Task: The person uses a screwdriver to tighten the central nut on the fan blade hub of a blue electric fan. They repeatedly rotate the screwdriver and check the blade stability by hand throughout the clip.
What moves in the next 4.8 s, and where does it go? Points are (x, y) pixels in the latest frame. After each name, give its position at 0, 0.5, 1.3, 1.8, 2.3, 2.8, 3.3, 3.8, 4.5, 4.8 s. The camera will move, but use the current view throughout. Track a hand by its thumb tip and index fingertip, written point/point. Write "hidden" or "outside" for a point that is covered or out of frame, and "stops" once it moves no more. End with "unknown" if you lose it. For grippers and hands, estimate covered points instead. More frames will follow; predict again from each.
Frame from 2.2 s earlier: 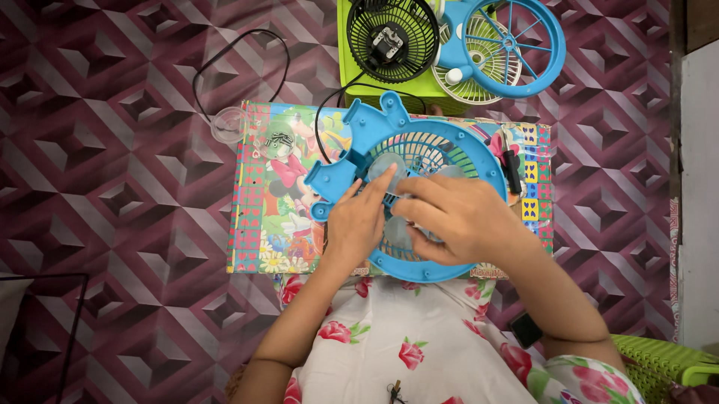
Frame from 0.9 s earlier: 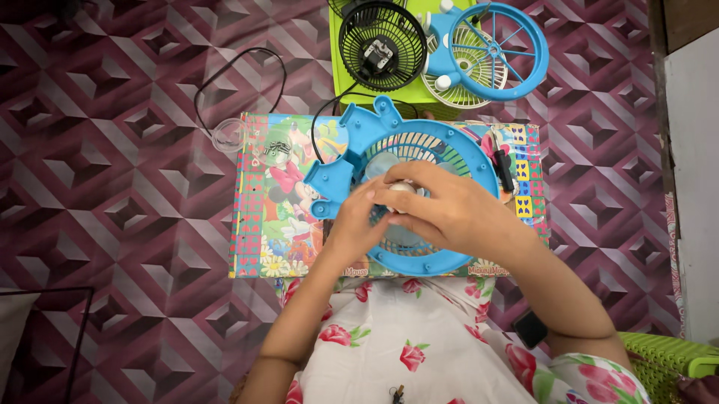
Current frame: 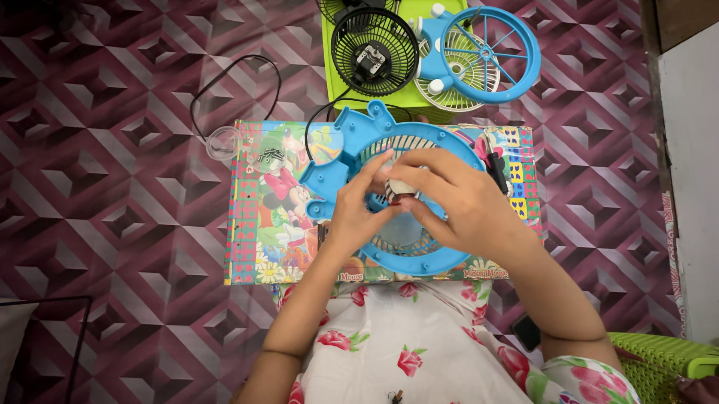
red and white screwdriver: (399, 191) (407, 182) (405, 182) (521, 185) (508, 193) (469, 181) (480, 186) (484, 229) (462, 170) (437, 168)
left hand: (404, 208)/(389, 151) (395, 206)/(388, 152) (400, 207)/(391, 166) (394, 219)/(391, 170) (388, 234)/(389, 188) (386, 234)/(388, 191) (385, 231)/(388, 194) (386, 228)/(388, 188) stops
right hand: (400, 206)/(387, 171) (412, 205)/(406, 176) (400, 205)/(406, 152) (557, 188)/(599, 162) (537, 202)/(578, 186) (475, 192)/(512, 166) (491, 208)/(535, 181) (497, 254)/(547, 239) (473, 183)/(509, 153) (437, 179)/(461, 149)

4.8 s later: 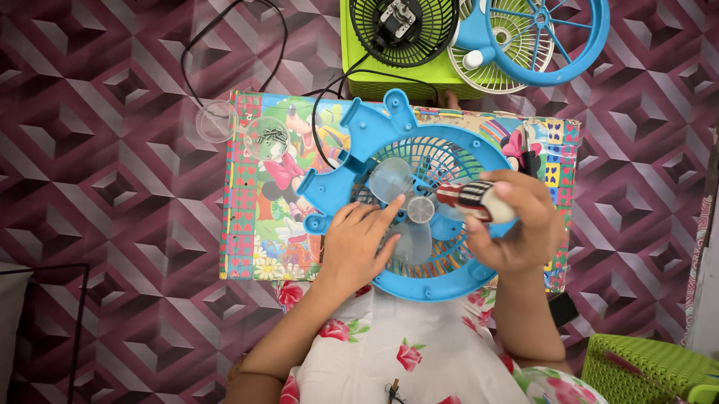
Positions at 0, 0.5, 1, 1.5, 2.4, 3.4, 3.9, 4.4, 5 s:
red and white screwdriver: (470, 199) (454, 202) (453, 192) (452, 195) (438, 233) (460, 199) (452, 206) (457, 183) (440, 166)
left hand: (396, 237)/(401, 196) (395, 237)/(399, 196) (395, 233)/(399, 193) (394, 230)/(400, 192) (391, 234)/(396, 196) (389, 227)/(398, 197) (389, 223)/(398, 192) (388, 221)/(399, 191) (388, 214)/(399, 182)
right hand: (467, 208)/(505, 183) (451, 210)/(467, 183) (441, 194)/(467, 170) (431, 209)/(453, 168) (416, 241)/(439, 216) (471, 214)/(475, 177) (458, 206)/(445, 184) (434, 175)/(460, 159) (421, 175)/(439, 142)

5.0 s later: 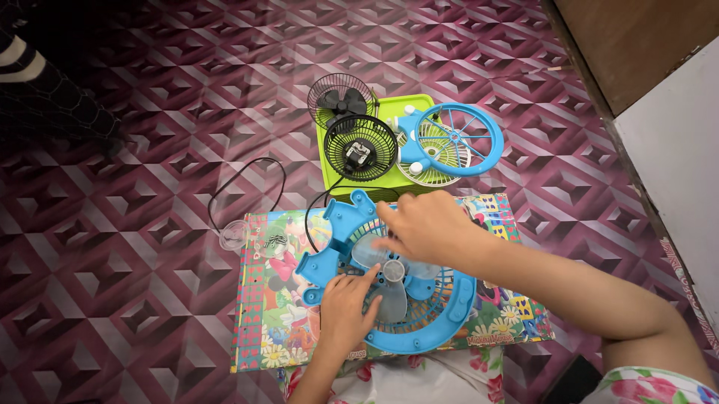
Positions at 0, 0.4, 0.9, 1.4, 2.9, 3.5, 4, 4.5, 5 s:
red and white screwdriver: (395, 233) hidden hidden hidden hidden (404, 241) (417, 241) (412, 248) (399, 252)
left hand: (377, 298)/(377, 265) (378, 296)/(377, 264) (375, 297)/(374, 264) (376, 294)/(375, 261) (376, 300)/(374, 268) (377, 306)/(376, 273) (378, 313)/(376, 279) stops
right hand: (384, 243)/(389, 218) (385, 252)/(380, 224) (383, 252)/(382, 223) (386, 246)/(390, 218) (391, 258)/(390, 230) (397, 251)/(401, 234) (416, 249)/(417, 233) (414, 258)/(410, 242) (411, 269)/(389, 254)

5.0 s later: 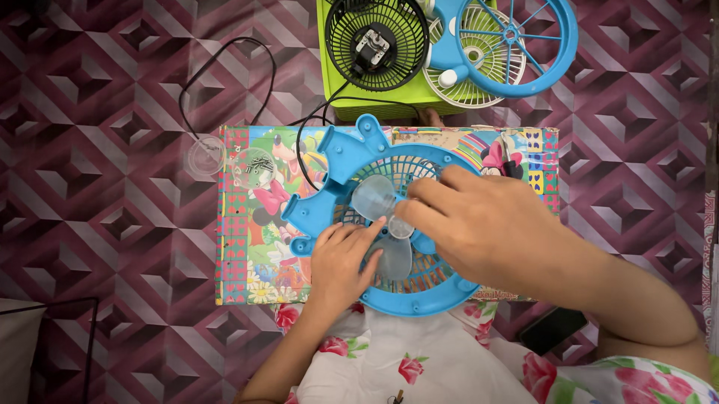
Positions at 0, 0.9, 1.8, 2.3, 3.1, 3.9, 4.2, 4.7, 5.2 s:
red and white screwdriver: (425, 209) (419, 211) (426, 209) (425, 211) (428, 210) (438, 216) (502, 218) (451, 256) (410, 259)
right hand: (434, 232)/(410, 212) (417, 233)/(417, 208) (408, 236)/(406, 210) (409, 239)/(404, 212) (409, 238)/(406, 210) (427, 235)/(437, 207) (498, 225)/(539, 204) (447, 261)/(471, 249) (402, 259)/(408, 248)

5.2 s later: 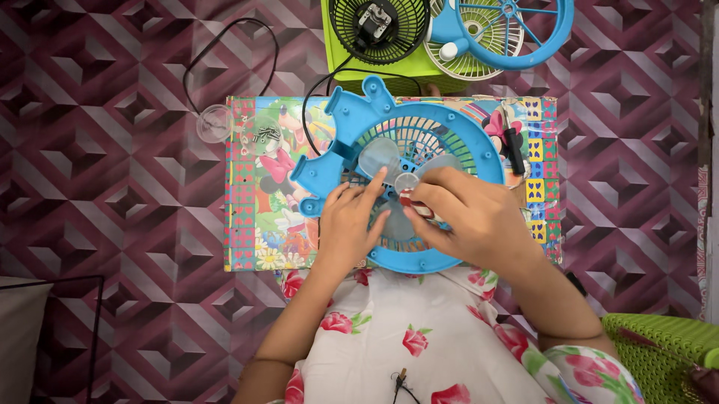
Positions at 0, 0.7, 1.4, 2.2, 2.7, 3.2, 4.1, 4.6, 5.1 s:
red and white screwdriver: (417, 204) (397, 218) (396, 191) (398, 187) (400, 190) (397, 194) (391, 193) stops
left hand: (386, 212)/(383, 168) (388, 207)/(383, 159) (396, 187)/(396, 144) (397, 184)/(394, 140) (393, 187)/(393, 143) (391, 189)/(389, 148) (386, 189)/(388, 157) stops
right hand: (408, 207)/(415, 193) (394, 231)/(376, 198) (397, 203)/(393, 178) (404, 203)/(391, 176) (413, 204)/(388, 177) (395, 210)/(379, 182) (402, 211)/(382, 179) (407, 214)/(387, 182) (404, 211)/(378, 194)

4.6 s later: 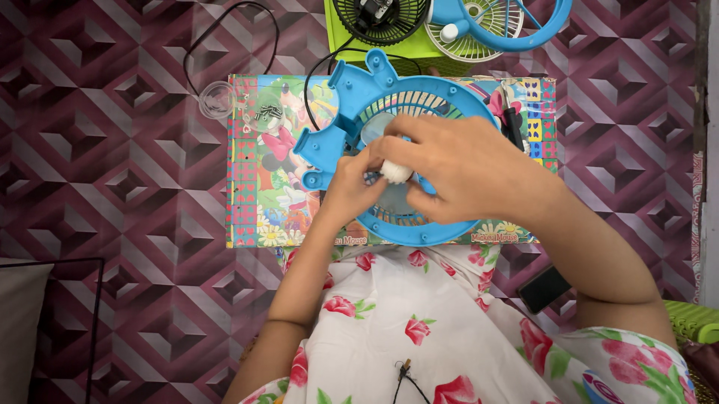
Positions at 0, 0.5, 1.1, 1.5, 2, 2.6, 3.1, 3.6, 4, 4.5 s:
blue electric fan with clear blades: (403, 154) (404, 153) (404, 153) (406, 153) (406, 154) (411, 160) (424, 160) (418, 157) (417, 157) (418, 134)
red and white screwdriver: (394, 171) (391, 170) (386, 170) (388, 170) (390, 171) (469, 142) (540, 147) (533, 167) (529, 166) (538, 167)
left hand: (389, 177)/(391, 141) (390, 175)/(389, 141) (388, 173)/(386, 124) (391, 173)/(387, 131) (383, 171)/(383, 135) (395, 177)/(385, 135) (389, 177)/(405, 125) (392, 168)/(461, 122) (395, 173)/(458, 118) (390, 168)/(413, 91)
right hand: (408, 189)/(388, 157) (405, 185)/(379, 166) (392, 192)/(376, 164) (395, 190)/(380, 164) (390, 190)/(381, 162) (471, 143)/(493, 114) (588, 152)/(578, 143) (564, 164)/(555, 152) stops

